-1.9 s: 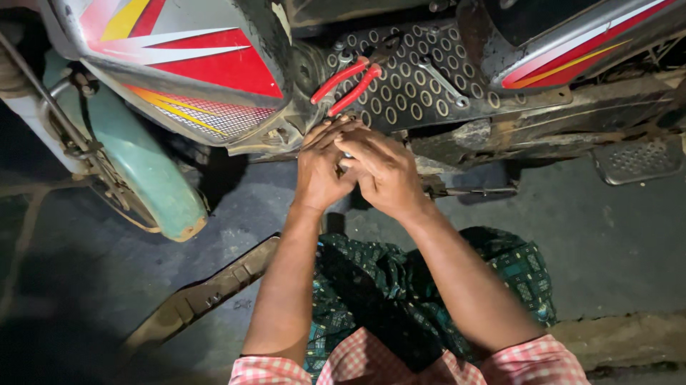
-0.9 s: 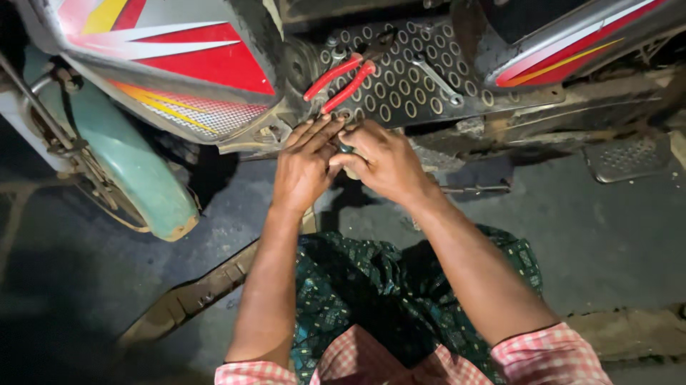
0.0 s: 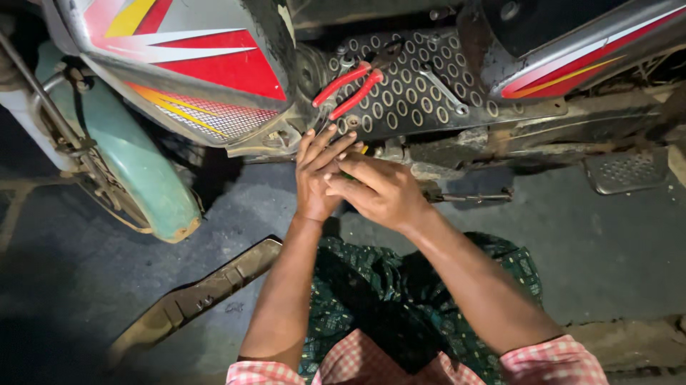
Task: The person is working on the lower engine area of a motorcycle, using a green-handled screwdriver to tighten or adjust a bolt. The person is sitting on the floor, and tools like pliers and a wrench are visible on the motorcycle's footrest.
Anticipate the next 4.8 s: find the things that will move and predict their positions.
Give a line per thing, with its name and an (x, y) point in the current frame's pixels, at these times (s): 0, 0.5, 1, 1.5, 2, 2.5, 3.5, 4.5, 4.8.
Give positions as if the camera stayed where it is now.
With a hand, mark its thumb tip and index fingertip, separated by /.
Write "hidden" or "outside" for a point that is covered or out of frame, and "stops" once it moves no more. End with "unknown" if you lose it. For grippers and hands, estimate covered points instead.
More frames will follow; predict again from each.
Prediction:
green-handled screwdriver: (356, 158) (357, 156) (337, 177) (343, 172) (362, 174) (354, 175) (358, 178) (368, 191) (371, 192)
left hand: (355, 165)/(361, 146) (356, 166)/(357, 139) (358, 157)/(355, 140) (359, 162)/(359, 141) (363, 162)/(360, 139) (364, 157)/(362, 143) (364, 161)/(363, 145) (366, 174)/(379, 142) (375, 175)/(380, 148)
right hand: (334, 193)/(333, 181) (335, 181)/(325, 170) (318, 188)/(343, 169) (336, 190)/(320, 172) (340, 176)/(366, 163) (331, 177)/(362, 163) (336, 181)/(359, 162) (357, 194)/(366, 171) (356, 196)/(374, 181)

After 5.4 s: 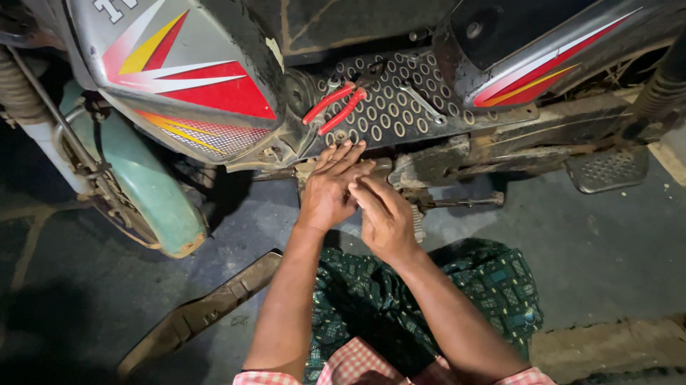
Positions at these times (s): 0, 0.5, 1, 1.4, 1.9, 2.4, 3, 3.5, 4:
left hand: (357, 188)/(370, 163) (377, 187)/(392, 160) (402, 170)/(409, 137) (400, 170)/(407, 139) (405, 165)/(406, 134) (402, 163)/(404, 133) (398, 169)/(406, 139) (395, 168)/(402, 148) (401, 170)/(403, 138)
right hand: (364, 199)/(354, 184) (376, 192)/(369, 179) (395, 163)/(427, 155) (396, 163)/(419, 144) (400, 160)/(419, 150) (414, 160)/(407, 138) (402, 163)/(405, 143) (392, 165)/(421, 155) (398, 162)/(414, 147)

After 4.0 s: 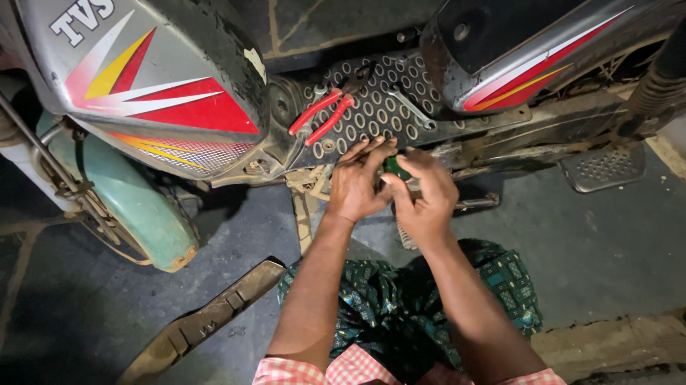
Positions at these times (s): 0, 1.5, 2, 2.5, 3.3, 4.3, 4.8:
right hand: (386, 174)/(401, 159) (387, 177)/(385, 156) (380, 173)/(409, 164) (385, 179)/(414, 173) (393, 174)/(391, 156) (396, 168)/(389, 152) (381, 169)/(403, 142)

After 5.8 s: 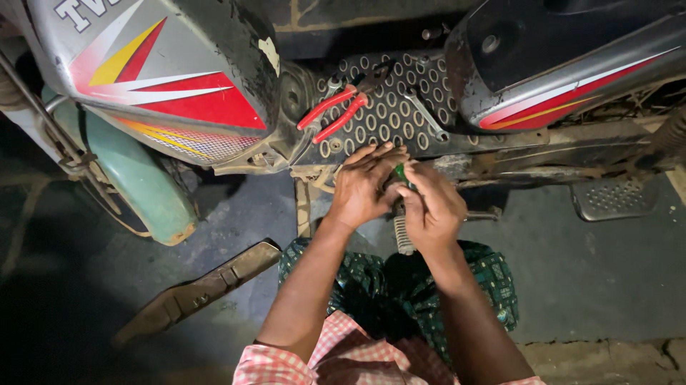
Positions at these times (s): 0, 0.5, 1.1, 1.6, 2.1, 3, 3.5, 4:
green-handled screwdriver: (402, 174) (410, 183) (412, 193) (402, 197) (416, 187) (428, 204) hidden hidden
left hand: (398, 186)/(403, 158) (404, 190)/(406, 169) (398, 199)/(407, 174) (402, 209)/(417, 167) (405, 196)/(418, 162) (417, 216)/(427, 183) (416, 209)/(421, 190) (428, 213)/(438, 189)
right hand: (406, 184)/(410, 170) (400, 203)/(421, 185) (397, 197)/(425, 196) (405, 203)/(410, 193) (405, 194)/(430, 191) (413, 209)/(443, 204) (417, 222)/(420, 208) (436, 215)/(436, 205)

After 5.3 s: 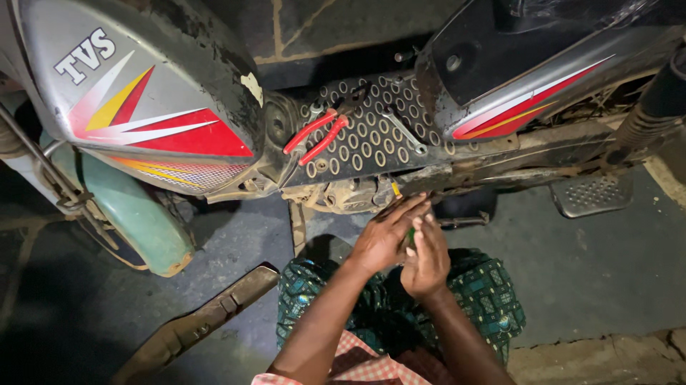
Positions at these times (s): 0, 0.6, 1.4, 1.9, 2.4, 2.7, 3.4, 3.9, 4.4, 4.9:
green-handled screwdriver: (409, 230) (397, 235) (402, 232) (407, 226) (415, 231) (419, 223) (425, 197) (431, 193) (418, 188) (419, 192)
left hand: (412, 250)/(425, 205) (404, 239)/(418, 206) (408, 226)/(413, 207) (413, 237)/(419, 199) (419, 231)/(427, 207) (415, 222)/(428, 195) (414, 205)/(428, 167) (422, 197)/(426, 163) (420, 189)/(421, 159) (411, 195)/(412, 169)
right hand: (413, 246)/(419, 228) (377, 250)/(386, 242) (382, 244)/(408, 233) (393, 239)/(403, 233) (397, 242)/(424, 232) (403, 231)/(430, 223) (418, 202)/(440, 197) (412, 194)/(430, 187) (416, 202)/(420, 180) (398, 194)/(427, 192)

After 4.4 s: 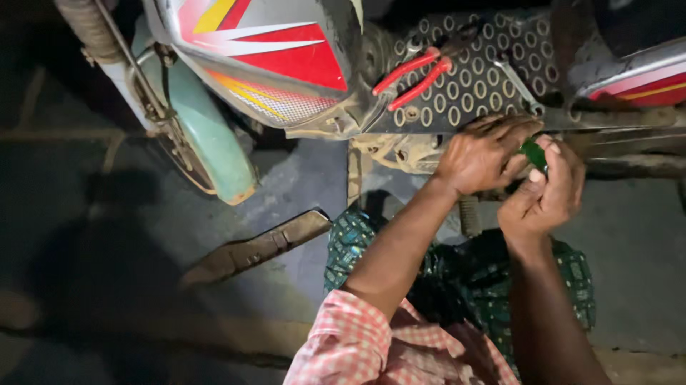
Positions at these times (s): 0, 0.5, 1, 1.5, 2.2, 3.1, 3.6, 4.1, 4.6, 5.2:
green-handled screwdriver: (533, 153) (532, 159) (522, 157) (518, 160) (520, 173) (510, 174) (505, 174) (516, 178) (518, 167) (519, 169)
left hand: (525, 156)/(537, 120) (512, 162)/(524, 130) (514, 158)/(525, 130) (513, 164)/(522, 126) (501, 173)/(518, 143) (489, 174)/(478, 143) (489, 170)/(501, 148) (492, 187)/(510, 159) (508, 182)/(515, 152) (510, 186)/(515, 154)
right hand: (539, 168)/(550, 142) (511, 156)/(554, 158) (536, 173)/(541, 154) (514, 173)/(547, 168) (514, 185)/(540, 183) (505, 186)/(535, 185) (498, 187)/(528, 173) (499, 182)/(536, 182) (529, 186)/(542, 171) (536, 189)/(543, 172)

